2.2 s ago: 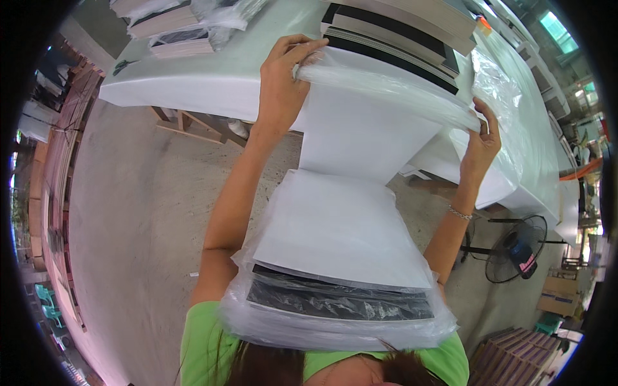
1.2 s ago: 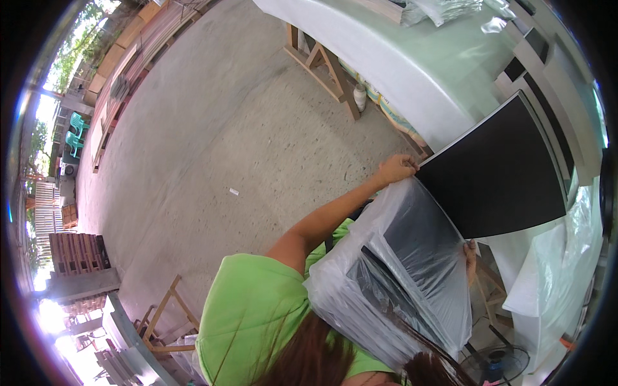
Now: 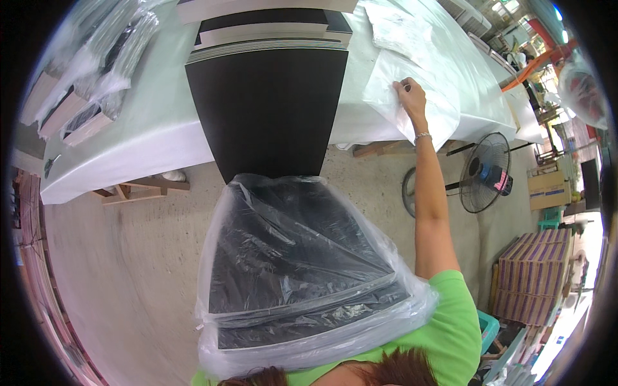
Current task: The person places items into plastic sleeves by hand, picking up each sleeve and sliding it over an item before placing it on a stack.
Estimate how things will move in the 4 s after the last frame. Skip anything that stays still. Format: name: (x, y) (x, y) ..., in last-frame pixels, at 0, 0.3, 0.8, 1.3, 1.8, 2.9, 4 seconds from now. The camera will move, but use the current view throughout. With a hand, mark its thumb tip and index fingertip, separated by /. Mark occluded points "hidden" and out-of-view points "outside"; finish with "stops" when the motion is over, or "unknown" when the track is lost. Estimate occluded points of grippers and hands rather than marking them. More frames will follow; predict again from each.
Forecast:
clear plastic sleeve: (410, 98) (409, 99) (408, 93) (388, 104) (298, 117) (278, 145) (267, 171)
left hand: (227, 206)/(228, 204) (219, 210)/(221, 208) (190, 206)/(191, 200) (240, 146)/(254, 125) (263, 147)/(266, 141) (272, 162)/(280, 167) (275, 173)/(282, 174)
right hand: (396, 81)/(402, 86) (391, 80)/(400, 85) (418, 62)/(411, 68) (405, 58)/(397, 67) (341, 98)/(335, 83) (282, 190)/(279, 151) (289, 174)/(291, 146)

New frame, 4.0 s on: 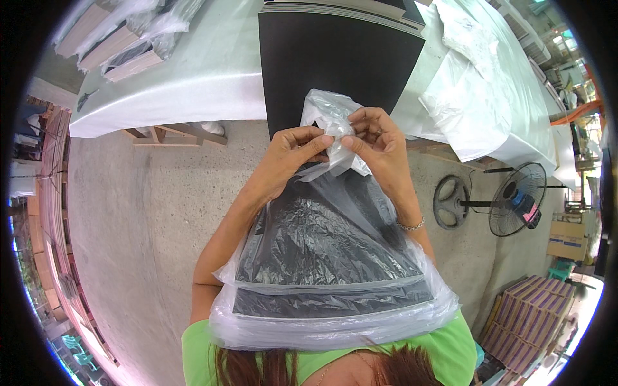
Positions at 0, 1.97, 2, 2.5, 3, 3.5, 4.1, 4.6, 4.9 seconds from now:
clear plastic sleeve: (333, 130) (327, 126) (327, 126) (324, 130) (332, 113) (370, 160) (351, 156) (373, 127) (319, 130)
left hand: (331, 139)/(335, 143) (320, 115)/(322, 127) (318, 116)/(321, 127) (318, 122)/(318, 127) (268, 82)/(262, 72) (322, 79)/(338, 94) (267, 123)/(298, 119) (263, 156)/(291, 129) (214, 99)/(240, 90)
right hand: (344, 144)/(352, 117) (347, 129)/(338, 115) (347, 128)/(338, 114) (335, 132)/(331, 121) (379, 110)/(380, 106) (437, 156)/(404, 142) (421, 110)/(399, 112) (450, 96)/(430, 83) (416, 144)/(386, 152)

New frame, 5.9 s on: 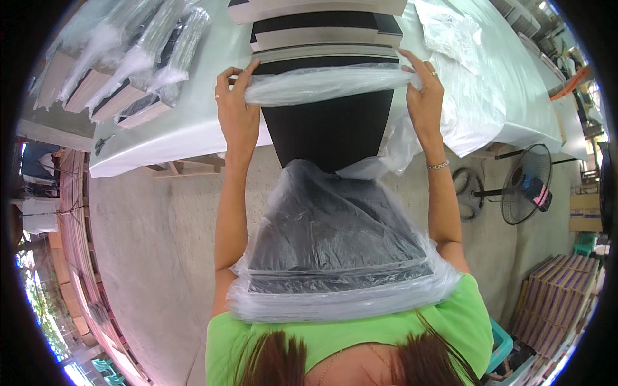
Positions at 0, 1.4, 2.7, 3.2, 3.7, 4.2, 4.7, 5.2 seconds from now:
clear plastic sleeve: (330, 84) (336, 210) (329, 217) stops
clear plastic sleeve: (396, 150) (387, 160) (354, 130) (353, 132) (345, 141) (348, 144) (358, 130) (348, 134)
black and white sheet: (326, 121) (336, 212) (329, 219) stops
left hand: (248, 100)/(258, 64) (277, 179)/(276, 175) (325, 117)/(324, 121) (346, 113)/(339, 111) (343, 121)/(342, 126) (332, 117)/(337, 123) (311, 112)/(323, 116) (279, 106)/(286, 112)
right hand: (416, 87)/(405, 55) (400, 161)/(395, 165) (376, 106)/(376, 105) (369, 122)/(372, 113) (350, 136)/(348, 112) (354, 127)/(350, 114) (400, 116)/(399, 106) (543, 204)/(541, 199)

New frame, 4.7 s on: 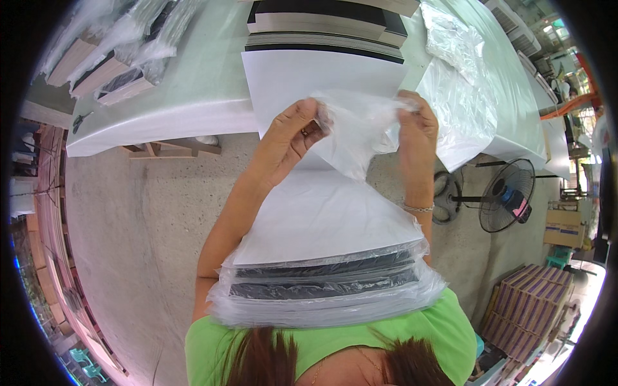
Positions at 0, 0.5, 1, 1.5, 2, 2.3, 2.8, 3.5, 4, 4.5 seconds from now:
clear plastic sleeve: (355, 127) (323, 133) (313, 178) (316, 188) (323, 155) (330, 161) (348, 158) (342, 162) (342, 178) (321, 150)
clear plastic sleeve: hidden (470, 198) (396, 167) hidden hidden hidden hidden hidden hidden hidden
left hand: (310, 103)/(321, 108) (274, 92)/(280, 100) (342, 125)/(337, 130) (349, 131)/(341, 133) (291, 83)/(276, 74) (345, 115)/(340, 112) (309, 97)/(329, 116) (286, 112)/(313, 117) (292, 118)/(308, 123) (248, 97)/(281, 94)
right hand: (399, 118)/(400, 108) (524, 219)/(523, 214) (376, 137)/(383, 115) (350, 136)/(353, 121) (396, 113)/(396, 112) (386, 98)/(376, 102) (422, 122)/(409, 115) (423, 133)/(396, 124) (449, 128)/(426, 112) (433, 153)/(406, 138)

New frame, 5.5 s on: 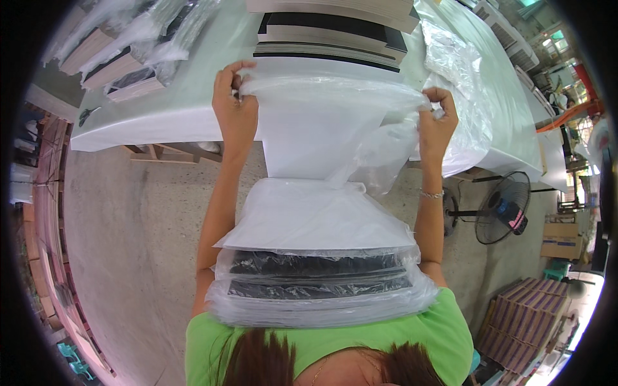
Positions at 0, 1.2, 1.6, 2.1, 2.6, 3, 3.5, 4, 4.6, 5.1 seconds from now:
clear plastic sleeve: (333, 94) (325, 223) (321, 218) stops
clear plastic sleeve: (381, 159) (379, 164) (390, 174) (367, 135) (349, 140) (365, 134) (382, 155) (351, 149) (353, 148) (345, 143)
black and white sheet: (319, 124) (321, 221) stops
left hand: (247, 99)/(253, 71) (251, 175)/(258, 172) (271, 163)/(272, 162) (366, 144)/(352, 143) (348, 116)/(350, 125) (313, 110)/(321, 113) (331, 124)/(335, 133) (350, 139)/(341, 145) (347, 143)/(339, 141) (335, 123)/(329, 130)
right hand: (421, 107)/(423, 94) (375, 185)/(371, 182) (405, 145)/(386, 145) (431, 103)/(385, 76) (357, 122)/(353, 100) (441, 155)/(439, 148) (491, 176)/(484, 182) (361, 149)/(358, 126) (360, 142)/(356, 129) (362, 143)/(360, 136)

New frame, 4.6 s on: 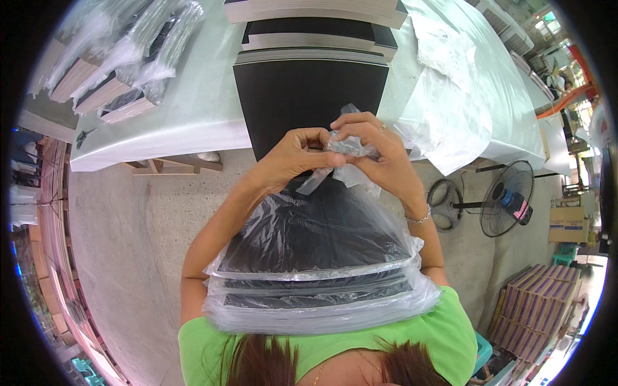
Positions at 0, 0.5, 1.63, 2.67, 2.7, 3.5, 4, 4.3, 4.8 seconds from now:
clear plastic sleeve: (346, 159) (337, 154) (334, 166) (304, 150) (300, 150) (327, 92) (327, 116) (320, 176) (319, 215)
black and white sheet: (307, 101) (307, 101) (307, 101) (307, 101) (307, 101) (313, 132) (322, 154) (321, 188) (319, 218)
left hand: (339, 155)/(332, 152) (326, 135)/(320, 141) (244, 113)/(270, 108) (202, 137)/(232, 115) (199, 131)/(228, 108) (234, 103)/(254, 61) (220, 131)/(226, 91) (236, 173)/(251, 159) (247, 184)/(248, 175)
right hand: (353, 153)/(347, 140) (356, 153)/(352, 147) (403, 156)/(366, 160) (409, 173)/(370, 168) (405, 180)/(368, 172) (410, 106)/(408, 73) (422, 120)/(419, 96) (412, 177)/(398, 161) (379, 176)/(372, 178)

